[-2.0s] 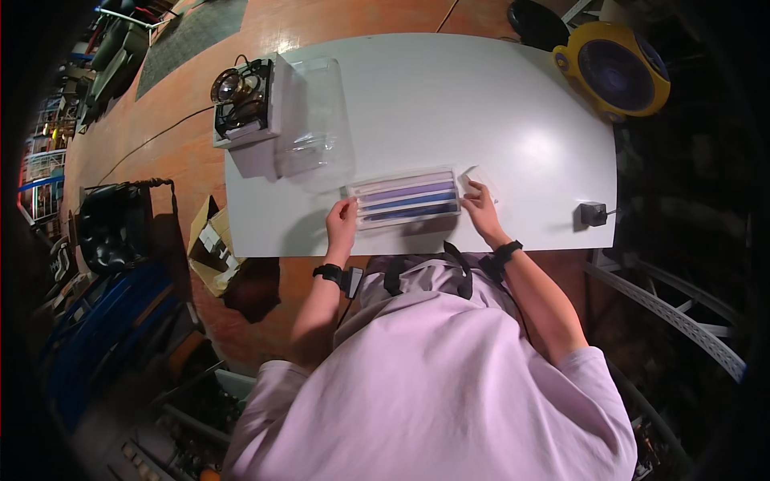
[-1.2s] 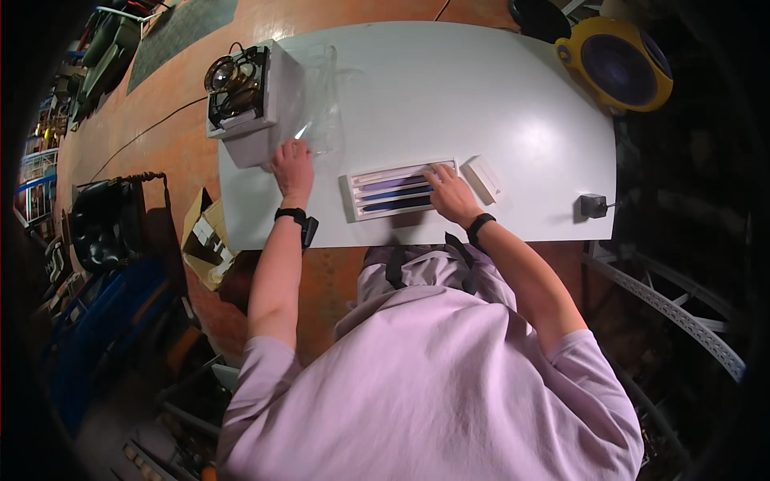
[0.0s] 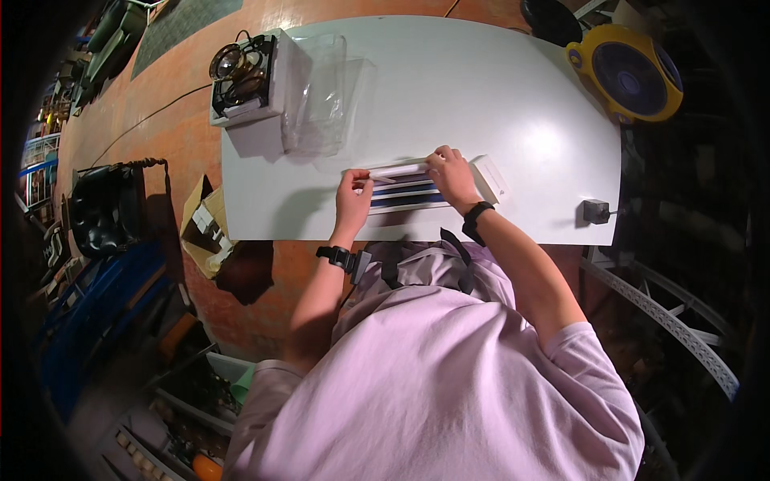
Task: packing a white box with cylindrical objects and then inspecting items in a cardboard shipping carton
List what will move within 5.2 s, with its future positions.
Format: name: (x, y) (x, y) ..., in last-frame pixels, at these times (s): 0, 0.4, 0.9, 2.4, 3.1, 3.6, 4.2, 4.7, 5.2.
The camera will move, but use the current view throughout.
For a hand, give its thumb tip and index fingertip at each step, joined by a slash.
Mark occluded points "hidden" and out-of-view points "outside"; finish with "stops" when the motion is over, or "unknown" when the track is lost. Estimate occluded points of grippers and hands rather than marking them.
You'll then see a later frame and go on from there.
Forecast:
white cylindrical toothbrush: (401, 171) (467, 151) (467, 162) (462, 164) (463, 169) (458, 166) (461, 162) (440, 155) (437, 153)
purple cylindrical toothbrush: (402, 180) (402, 180) (419, 177) (409, 167) (409, 167) (409, 167) (409, 167) (405, 167) (401, 168)
left hand: (369, 182)/(367, 177) (370, 192)/(362, 185) (372, 186)/(365, 185) (367, 196)/(364, 198) (366, 195)/(361, 199) (367, 192)/(355, 191) (355, 187)/(348, 189) (360, 172)/(354, 172) (357, 172)/(351, 172)
right hand: (432, 170)/(431, 160) (476, 180)/(476, 180) (464, 198)/(468, 189) (465, 199)/(472, 186) (462, 201)/(469, 189) (458, 201)/(464, 190) (460, 197)/(466, 183) (445, 191)/(452, 174) (446, 189)/(451, 168)

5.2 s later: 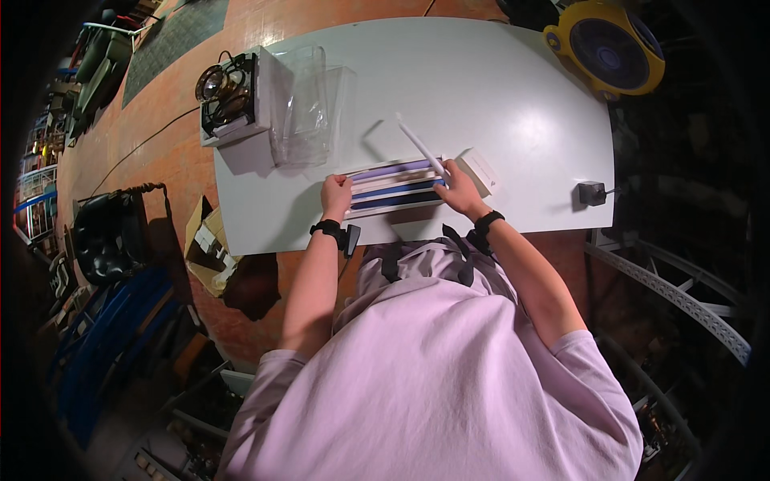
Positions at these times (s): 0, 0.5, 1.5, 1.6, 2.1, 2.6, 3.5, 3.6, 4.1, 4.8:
white cylindrical toothbrush: (423, 150) (420, 149) (425, 152) (424, 152) (442, 160) (443, 163) (442, 172) (433, 178) (431, 161) (434, 177)
blue cylindrical toothbrush: (397, 189) (397, 189) (397, 189) (397, 189) (397, 189) (397, 189) (361, 210) (360, 213) (392, 192) (399, 203)
small white brush head: hidden hidden hidden hidden hidden hidden hidden hidden (356, 202) (358, 220)
left hand: (349, 179)/(344, 180) (351, 176)/(344, 181) (344, 193)/(339, 185) (346, 194)/(342, 189) (356, 204)/(349, 200) (349, 197)/(347, 198) (305, 211)/(311, 210) (304, 213)/(311, 212) (339, 192)/(343, 195) (353, 208)/(356, 206)
right hand: (437, 186)/(441, 165) (436, 186)/(438, 164) (439, 186)/(442, 168) (438, 187)/(441, 168) (452, 192)/(456, 178) (451, 195)/(455, 182) (455, 195)/(457, 191) (449, 200)/(454, 195) (439, 197)/(442, 186) (447, 204)/(452, 200)

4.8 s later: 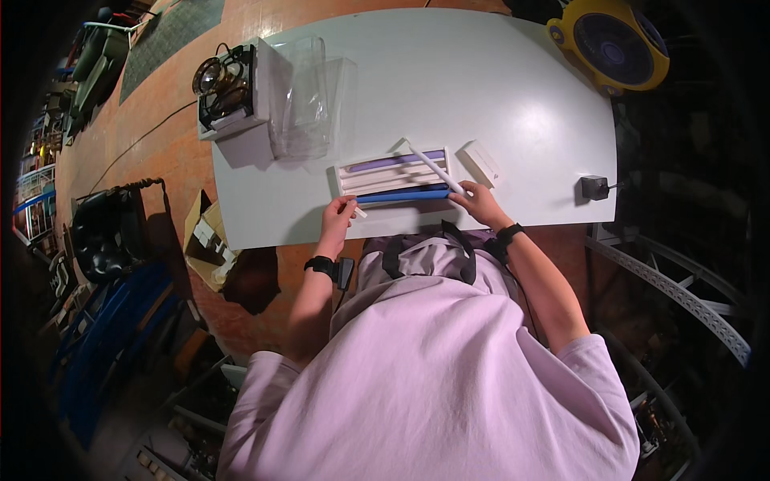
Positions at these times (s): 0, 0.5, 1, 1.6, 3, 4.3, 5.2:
white cylindrical toothbrush: (437, 170) (442, 164) (440, 162) (434, 156) (427, 165) (429, 170) (407, 195)
small white brush head: (360, 213) (359, 209) (358, 206) (358, 193) (360, 193) (363, 193) (376, 169)
left hand: (354, 201)/(357, 199) (354, 197)/(358, 203) (351, 192)/(357, 197) (349, 187)/(351, 196) (352, 204)/(350, 202) (356, 199)/(353, 188) (365, 180)/(368, 177)
right hand: (450, 197)/(454, 193) (451, 191)/(454, 191) (449, 189)/(454, 187) (445, 180)/(452, 176) (447, 192)/(451, 184) (449, 193)/(452, 187) (437, 208)/(436, 200)

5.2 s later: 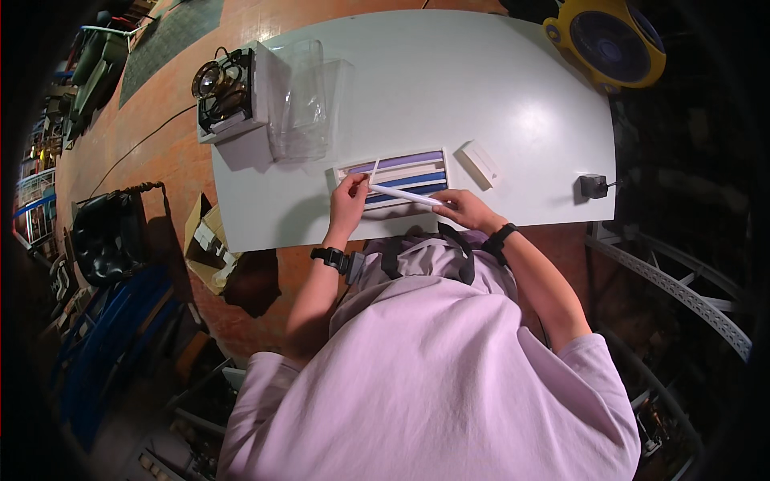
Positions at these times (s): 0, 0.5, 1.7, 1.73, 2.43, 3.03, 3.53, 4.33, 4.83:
white cylindrical toothbrush: (405, 196) (408, 201) (396, 173) stops
small white box: (476, 164) (476, 164) (476, 164) (476, 164) (476, 164) (476, 164) (473, 163) (475, 171) (457, 167)
small white brush head: (374, 171) (385, 190) hidden hidden hidden hidden hidden hidden hidden
left hand: (363, 182)/(367, 178) (373, 194)/(375, 188) (345, 181)/(347, 179) (346, 181)/(347, 179) (347, 182)/(345, 178) (348, 183)/(346, 179) (345, 192)/(343, 185) (341, 196)/(333, 191) (344, 195)/(337, 189)
right hand: (435, 209)/(434, 201) (433, 211)/(434, 203) (450, 193)/(447, 187) (450, 193)/(448, 187) (455, 194)/(452, 189) (455, 194)/(451, 187) (473, 181)/(487, 152) (475, 185)/(490, 171) (452, 183)/(471, 166)

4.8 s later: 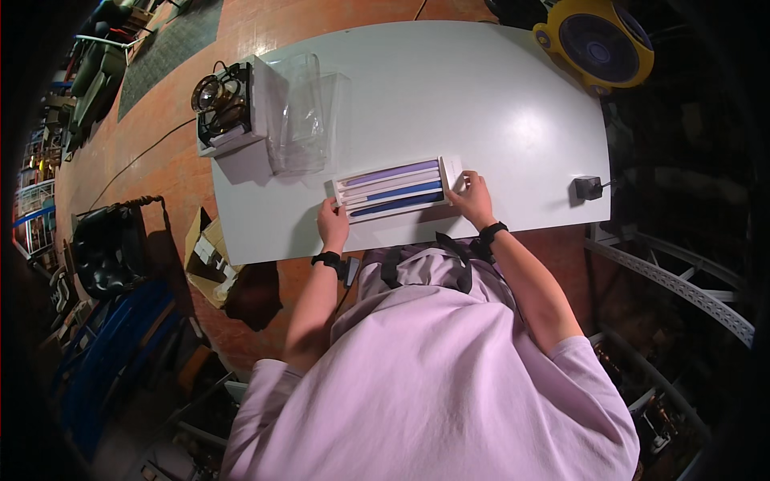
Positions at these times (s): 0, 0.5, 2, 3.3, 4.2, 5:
clear plastic lid: (298, 113) (298, 113) (296, 116) (388, 190) stops
small white box: (454, 176) (450, 174) (494, 192) (450, 199) (446, 207) (450, 199)
left hand: (344, 206)/(337, 200) (341, 207)/(336, 200) (288, 164)/(285, 165) (352, 222)/(342, 204) (357, 223)/(346, 204) (352, 218)/(340, 212)
right hand: (449, 191)/(467, 173) (446, 193)/(461, 173) (505, 191)/(498, 196) (464, 199)/(461, 201) (459, 205)/(453, 202) (464, 196)/(454, 200)

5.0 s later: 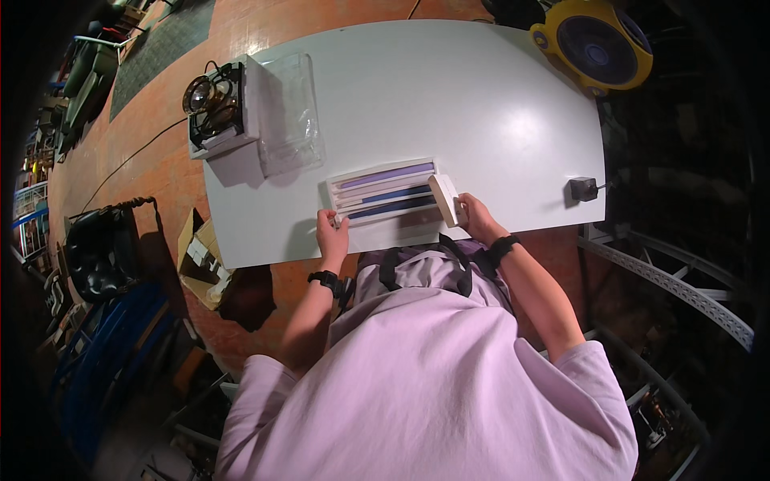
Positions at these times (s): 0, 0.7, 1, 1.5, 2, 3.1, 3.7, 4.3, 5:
small white box: (445, 200) (440, 205) (441, 205) (460, 199) (449, 188) (449, 186) (451, 185) (449, 184) (469, 186)
left hand: (347, 219)/(334, 213) (348, 220)/(331, 214) (346, 223)/(329, 215) (349, 223)/(331, 217) (350, 219)/(333, 214) (350, 203)/(330, 206) (334, 190)/(343, 195) (331, 185)/(330, 186) (321, 190)/(317, 181)
right hand: (460, 196)/(449, 201) (453, 199)/(446, 203) (452, 199)/(446, 205) (469, 193)/(462, 198) (439, 203)/(450, 195) (441, 201)/(450, 193) (441, 201)/(449, 197) (441, 196)/(448, 192) (484, 174)/(465, 178)

